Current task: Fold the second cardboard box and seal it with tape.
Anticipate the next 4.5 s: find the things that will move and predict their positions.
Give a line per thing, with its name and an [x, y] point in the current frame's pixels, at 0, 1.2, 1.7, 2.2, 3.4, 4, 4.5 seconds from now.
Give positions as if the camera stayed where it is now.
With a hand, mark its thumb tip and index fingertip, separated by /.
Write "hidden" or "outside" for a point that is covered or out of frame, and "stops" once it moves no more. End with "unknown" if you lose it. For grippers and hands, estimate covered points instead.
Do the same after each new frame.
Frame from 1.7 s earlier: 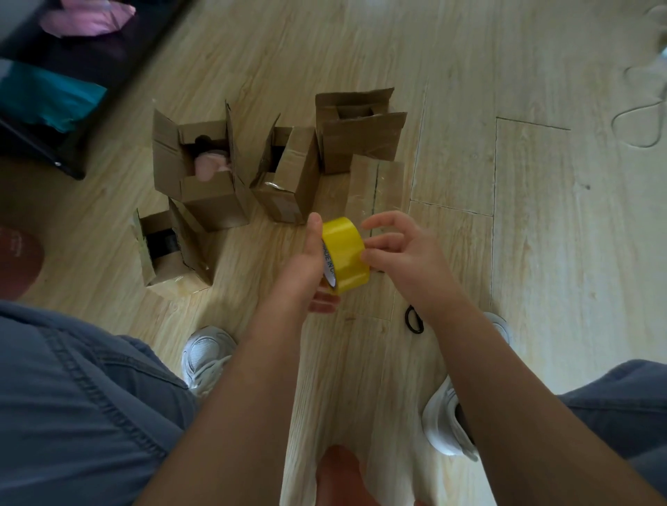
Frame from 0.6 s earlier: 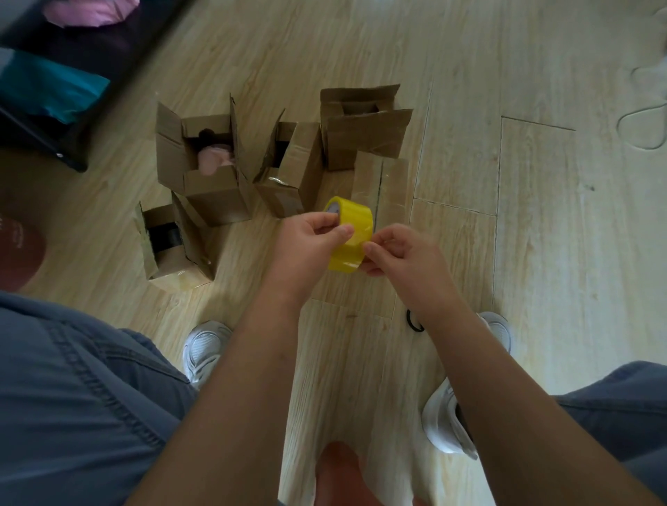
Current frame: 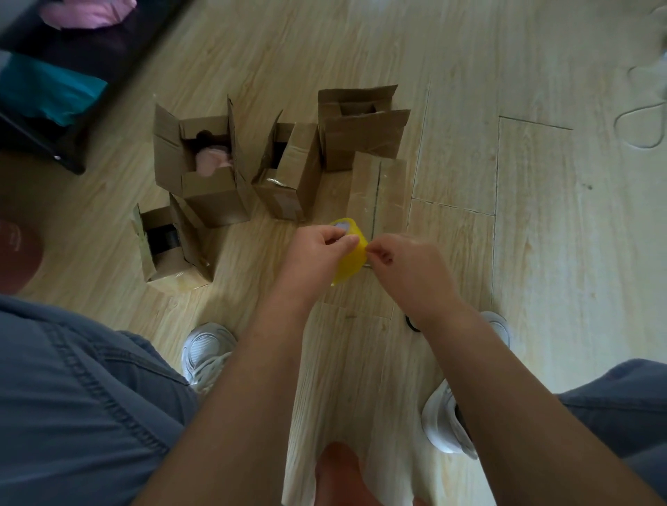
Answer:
yellow tape roll: [349, 250] [349, 254] [352, 275] [361, 267] [368, 239] [363, 243] [365, 251]
left hand: [355, 235]/[360, 236] [351, 238]/[354, 245] [355, 254]/[360, 262] [354, 243]/[365, 248] [339, 250]/[344, 252] [345, 261]/[340, 264] [324, 243]/[331, 248]
right hand: [369, 248]/[366, 253] [364, 256]/[371, 267] [382, 265]/[387, 269] [372, 266]/[356, 244] [361, 265]/[366, 259] [358, 272]/[360, 266] [367, 265]/[366, 258]

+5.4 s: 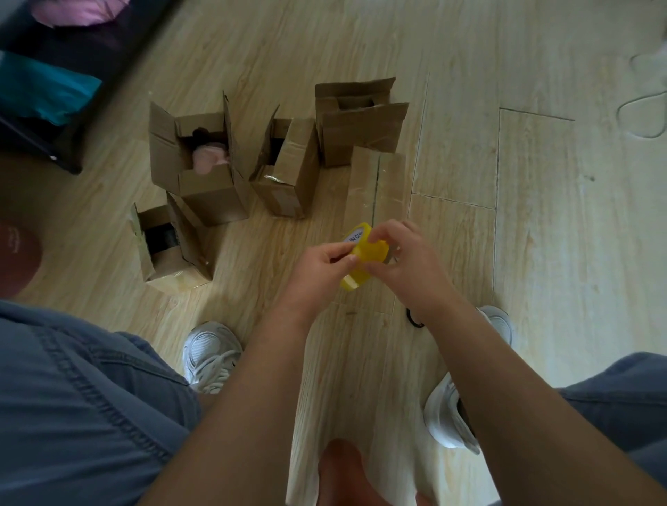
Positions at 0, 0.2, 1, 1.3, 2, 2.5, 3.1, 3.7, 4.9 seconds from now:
yellow tape roll: [363, 256] [361, 251] [358, 274] [360, 273] [360, 278] [359, 268] [350, 276] [358, 274] [370, 292]
left hand: [357, 255]/[366, 240] [355, 248]/[361, 237] [353, 256]/[366, 257] [352, 259]/[366, 258] [352, 262]/[366, 268] [346, 256]/[364, 257] [332, 254]/[347, 256] [345, 241]/[348, 239] [311, 236]/[319, 235]
right hand: [362, 261]/[366, 242] [363, 257]/[369, 239] [376, 264]/[381, 270] [386, 257]/[385, 261] [374, 261]/[375, 266] [394, 247]/[391, 248] [372, 275]/[362, 271] [359, 261]/[352, 259] [354, 270]/[377, 292]

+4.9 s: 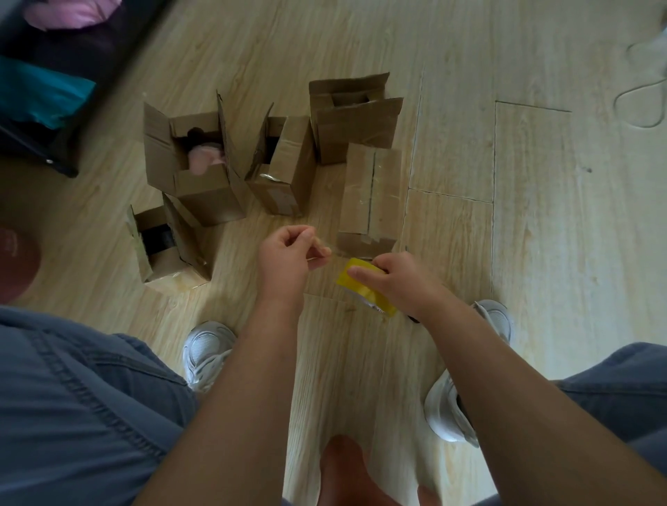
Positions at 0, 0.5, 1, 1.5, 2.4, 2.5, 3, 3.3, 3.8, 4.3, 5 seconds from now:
yellow tape roll: [367, 288] [362, 291] [372, 298] [397, 298] [433, 284] [434, 284] [413, 279] [417, 276] [406, 274] stops
closed cardboard box: [370, 200] [370, 200] [370, 200] [370, 200] [340, 218] stops
left hand: [306, 233]/[315, 232] [311, 249]/[310, 243] [311, 248]/[312, 241] [319, 227]/[322, 220] [346, 265]/[350, 260] [331, 257]/[334, 251] [335, 207]/[337, 201] [333, 208]/[335, 205] [334, 204]/[329, 200] [365, 240]/[366, 213] [346, 232]/[331, 200]
right hand: [350, 267]/[373, 288] [357, 290]/[364, 298] [366, 275]/[378, 292] [375, 246]/[406, 235] [383, 269]/[394, 220] [383, 262]/[405, 222] [404, 254]/[407, 275] [395, 251]/[417, 270] [388, 253]/[404, 276] [384, 251]/[392, 269] [386, 253]/[392, 271]

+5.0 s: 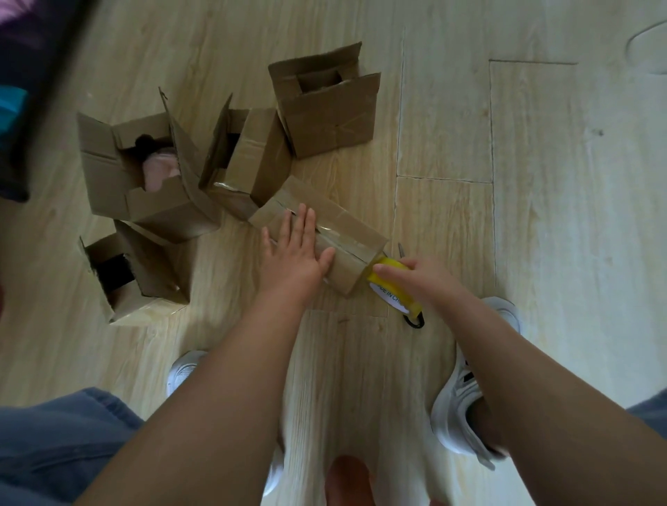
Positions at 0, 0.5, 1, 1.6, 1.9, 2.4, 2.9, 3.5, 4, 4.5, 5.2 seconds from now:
yellow tape roll: [395, 288] [398, 290] [402, 276] [447, 303] [461, 301] [451, 304] [411, 289] [394, 287] [392, 286] [381, 269] [359, 261]
closed cardboard box: [320, 234] [320, 234] [316, 239] [351, 284] [345, 287] [332, 276] [320, 272] [313, 282] [312, 279] [298, 281] [285, 289]
left hand: [328, 243]/[307, 207] [334, 276]/[381, 214] [336, 282]/[371, 209] [333, 315]/[348, 211] [322, 319]/[343, 215] [301, 314]/[310, 208] [285, 315]/[289, 206] [277, 241]/[269, 220] [342, 246]/[338, 208] [329, 248]/[308, 220] [317, 246]/[289, 251]
right hand: [375, 265]/[384, 282] [378, 266]/[386, 281] [384, 258]/[389, 274] [404, 252]/[449, 279] [407, 265]/[468, 281] [406, 263]/[468, 273] [377, 258]/[418, 276] [355, 259]/[399, 269] [361, 254]/[388, 266] [358, 257]/[380, 255] [358, 252]/[378, 238]

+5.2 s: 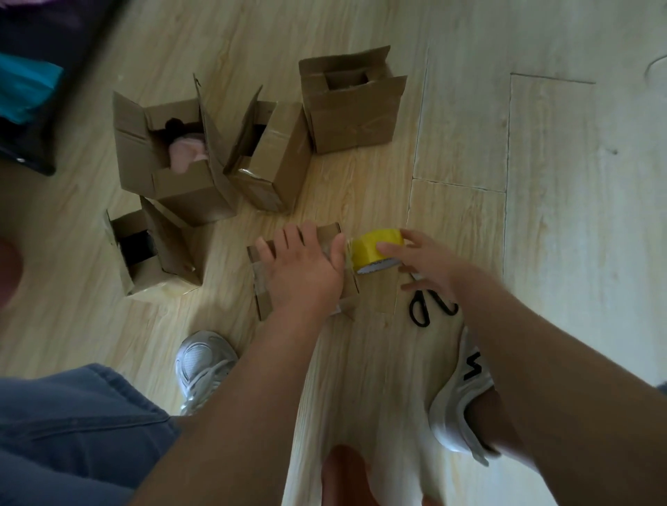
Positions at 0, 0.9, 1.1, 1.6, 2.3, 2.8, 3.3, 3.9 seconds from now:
yellow tape roll: [376, 251] [368, 247] [368, 247] [368, 247] [368, 247] [363, 245] [363, 240] [363, 231]
closed cardboard box: [302, 273] [302, 278] [303, 276] [302, 279] [308, 294] stops
black-handled scissors: [422, 295] [423, 284] [423, 286] [411, 281] [399, 301] [378, 286] [376, 287] [381, 300]
left hand: [337, 234]/[307, 238] [327, 235]/[304, 247] [328, 236]/[303, 250] [326, 236]/[304, 235] [324, 233]/[316, 230] [359, 231]/[347, 227] [353, 237]/[353, 230] [353, 229]/[355, 221]
right hand: [374, 244]/[392, 234] [427, 292]/[433, 300] [421, 304]/[434, 307] [407, 290]/[402, 297] [397, 297]/[413, 334] [373, 278]/[380, 321] [364, 288]/[384, 315] [369, 314]/[390, 333]

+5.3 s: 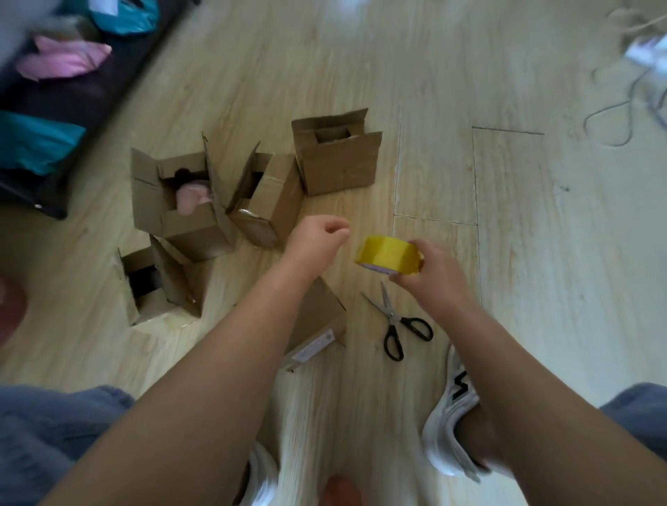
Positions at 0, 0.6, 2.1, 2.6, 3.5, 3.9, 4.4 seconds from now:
yellow tape roll: [389, 256] [382, 258] [397, 310] [408, 306] stops
closed cardboard box: [304, 320] [304, 320] [304, 320] [294, 307] [293, 303] [293, 303] [295, 315]
left hand: [350, 229]/[350, 221] [352, 237]/[357, 241] [286, 249]/[297, 230] [303, 273]/[286, 268] [302, 273]/[287, 270] [303, 273]/[287, 272] [317, 341]/[282, 258]
right hand: [388, 273]/[401, 243] [376, 277]/[392, 261] [395, 302]/[398, 304] [328, 262]/[324, 280] [330, 271]/[324, 265] [334, 276]/[317, 291] [371, 308]/[365, 311]

